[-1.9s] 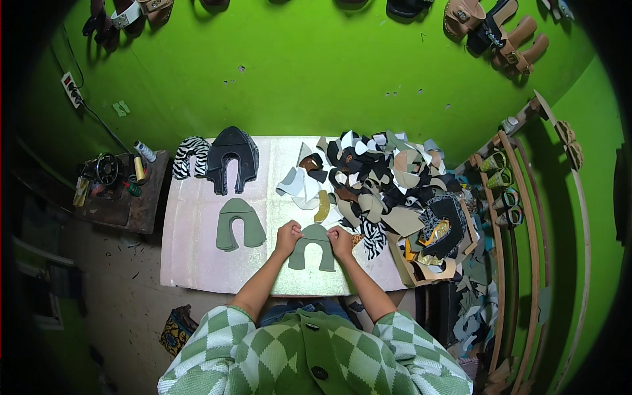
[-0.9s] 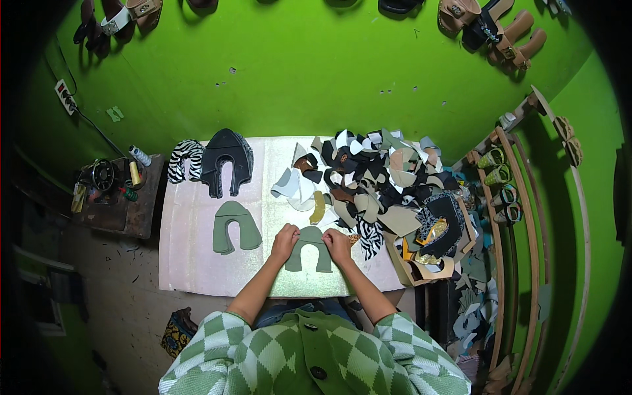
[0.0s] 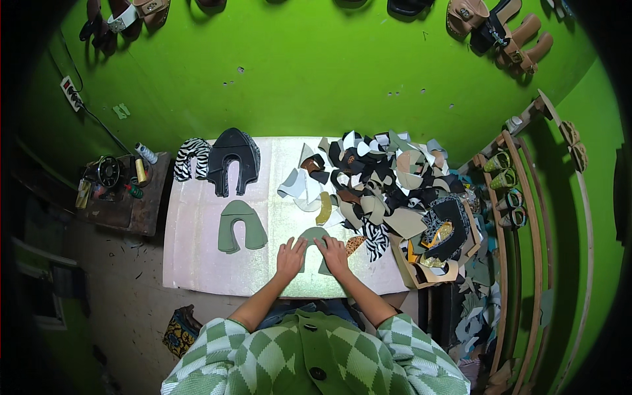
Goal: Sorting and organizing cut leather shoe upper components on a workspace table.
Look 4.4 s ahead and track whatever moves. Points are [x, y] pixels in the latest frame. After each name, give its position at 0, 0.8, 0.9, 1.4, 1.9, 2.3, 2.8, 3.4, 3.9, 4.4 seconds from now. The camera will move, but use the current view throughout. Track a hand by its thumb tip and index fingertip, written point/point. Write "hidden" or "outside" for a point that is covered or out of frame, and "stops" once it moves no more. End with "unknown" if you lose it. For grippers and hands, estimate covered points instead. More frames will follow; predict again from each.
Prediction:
green U-shaped leather upper: [308, 244] [317, 243] [317, 244] [316, 244] [304, 243] [252, 231] [246, 221] stops
green leather toe cap: [315, 234] [317, 234] [316, 235] [316, 236] [305, 238] [251, 223] [246, 213] stops
left hand: [303, 253]/[306, 240] [306, 240]/[306, 238] [305, 239]/[303, 237] [305, 241]/[298, 238] [289, 243]/[287, 240] [238, 231]/[237, 229] [233, 220]/[231, 218] stops
right hand: [324, 249]/[315, 238] [330, 245]/[331, 241] [329, 242]/[333, 241] [328, 246]/[333, 243] [320, 240]/[323, 240] [268, 228]/[271, 226] [260, 216]/[266, 216] stops

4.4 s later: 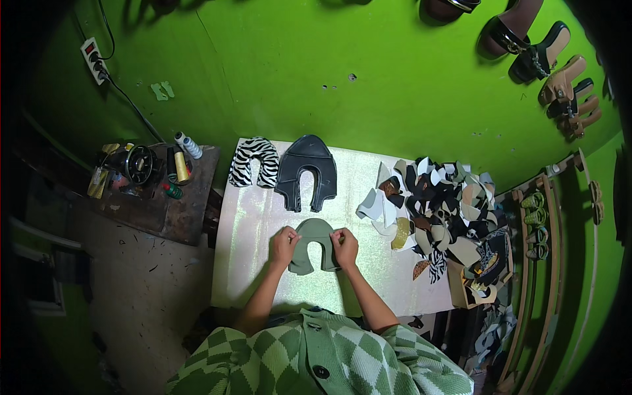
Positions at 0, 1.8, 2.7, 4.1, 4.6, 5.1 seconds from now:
green U-shaped leather upper: hidden hidden hidden [400, 257] [421, 248] [421, 243]
left hand: [299, 236]/[294, 234] [313, 256]/[308, 234] [306, 255]/[300, 234] [397, 241]/[399, 245] [417, 241]/[420, 240] [415, 252]/[412, 242]
right hand: [332, 234]/[336, 235] [321, 251]/[319, 232] [333, 251]/[331, 233] [409, 267]/[410, 256] [424, 252]/[428, 237] [433, 243]/[428, 244]

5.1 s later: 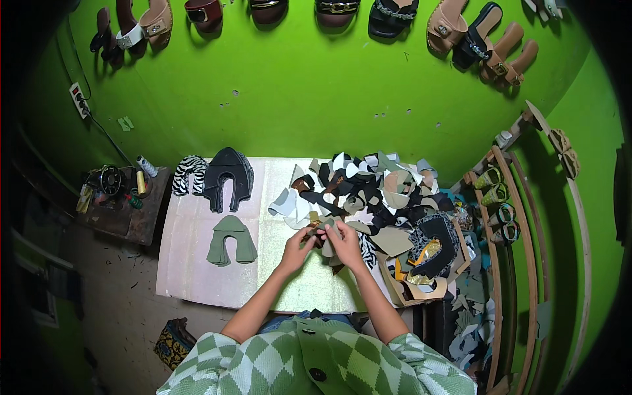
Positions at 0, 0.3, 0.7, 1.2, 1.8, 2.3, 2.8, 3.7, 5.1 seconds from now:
green U-shaped leather upper: [325, 232] [335, 203] [328, 205] [295, 269] stops
green leather toe cap: hidden hidden hidden hidden hidden hidden [336, 223] [294, 251] [295, 249]
left hand: [318, 241]/[316, 231] [313, 203]/[314, 203] [315, 200]/[315, 197] [278, 268]/[278, 265] [282, 267]/[278, 256] [282, 261]/[277, 250] [295, 256]/[293, 250] [282, 257]/[281, 256] [286, 265]/[283, 260]
right hand: [327, 227]/[325, 230] [353, 205]/[355, 202] [349, 221]/[350, 216] [312, 269]/[311, 265] [322, 244]/[316, 237] [351, 219]/[356, 207] [339, 229]/[335, 230] [305, 253]/[307, 253] [306, 255]/[307, 256]

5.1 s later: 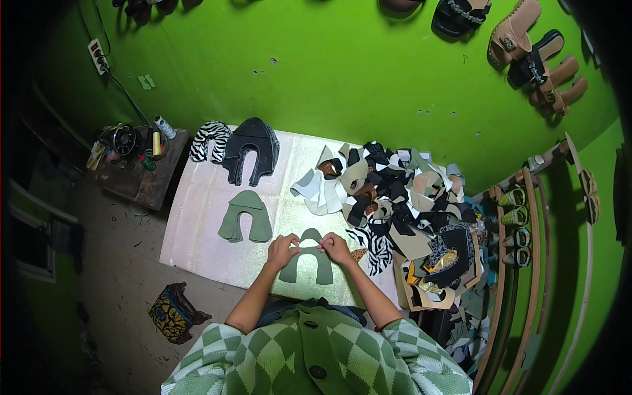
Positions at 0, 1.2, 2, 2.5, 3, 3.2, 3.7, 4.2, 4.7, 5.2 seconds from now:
green U-shaped leather upper: [307, 251] [307, 251] [307, 251] [307, 251] [307, 251] [307, 251] [307, 251] [307, 250] [297, 248] [249, 215]
green leather toe cap: [311, 234] [306, 240] [305, 242] [306, 243] [306, 243] [306, 243] [306, 243] [306, 243] [296, 240] [247, 203]
left hand: [298, 249]/[297, 243] [293, 244]/[291, 244] [292, 248]/[288, 247] [293, 250]/[290, 246] [296, 261]/[296, 247] [296, 262]/[296, 247] [296, 262]/[295, 248] [294, 249]/[287, 246] [282, 248]/[278, 248] [236, 210]/[233, 209]
right hand: [320, 241]/[322, 242] [318, 244]/[322, 244] [318, 245]/[324, 245] [319, 246]/[321, 241] [320, 257]/[309, 246] [327, 256]/[317, 246] [331, 255]/[323, 248] [319, 245]/[326, 241] [311, 244]/[312, 244] [267, 216]/[269, 215]

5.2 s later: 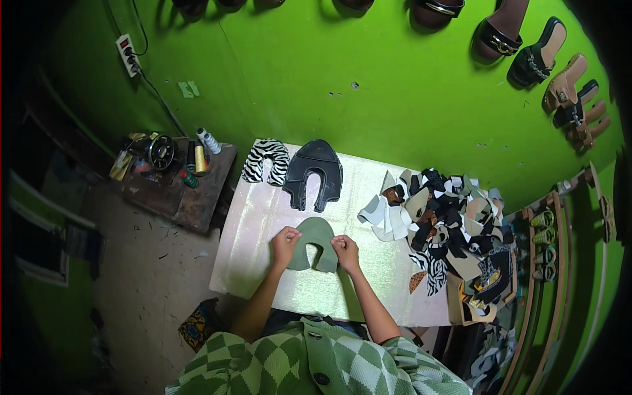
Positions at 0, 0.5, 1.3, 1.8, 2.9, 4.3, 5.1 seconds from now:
left hand: [301, 235]/[297, 233] [306, 231]/[300, 231] [303, 232]/[298, 231] [312, 253]/[311, 232] [337, 245]/[332, 224] [365, 246]/[361, 230] [403, 217]/[405, 210]
right hand: [333, 242]/[334, 241] [336, 234]/[340, 235] [334, 239]/[340, 238] [319, 251]/[322, 232] [380, 249]/[387, 230] [408, 220]/[410, 217] [418, 219]/[415, 218]

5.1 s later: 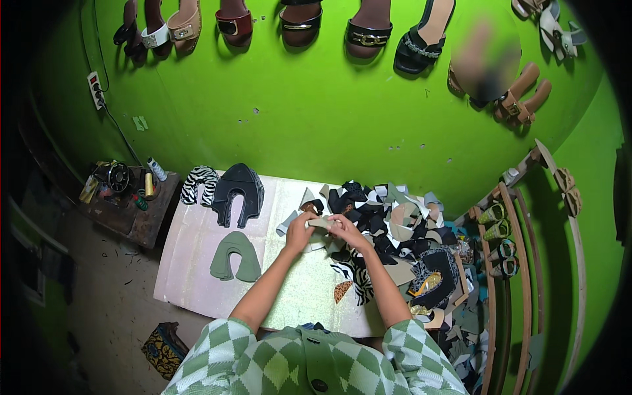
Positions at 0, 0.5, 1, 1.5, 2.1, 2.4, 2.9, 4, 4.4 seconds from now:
green U-shaped leather upper: [320, 224] [305, 272] [307, 283] stops
left hand: [314, 227]/[316, 220] [293, 279]/[290, 274] [289, 294]/[294, 276] [309, 272]/[309, 252] [304, 270]/[300, 250] [315, 271]/[315, 252] [324, 267]/[326, 251] [300, 277]/[299, 264] [299, 270]/[300, 263]
right hand: [328, 227]/[328, 227] [321, 274]/[320, 271] [322, 294]/[313, 282] [363, 260]/[361, 247] [348, 244]/[351, 222] [339, 268]/[334, 258] [395, 244]/[399, 235] [313, 280]/[318, 269] [317, 276]/[315, 267]

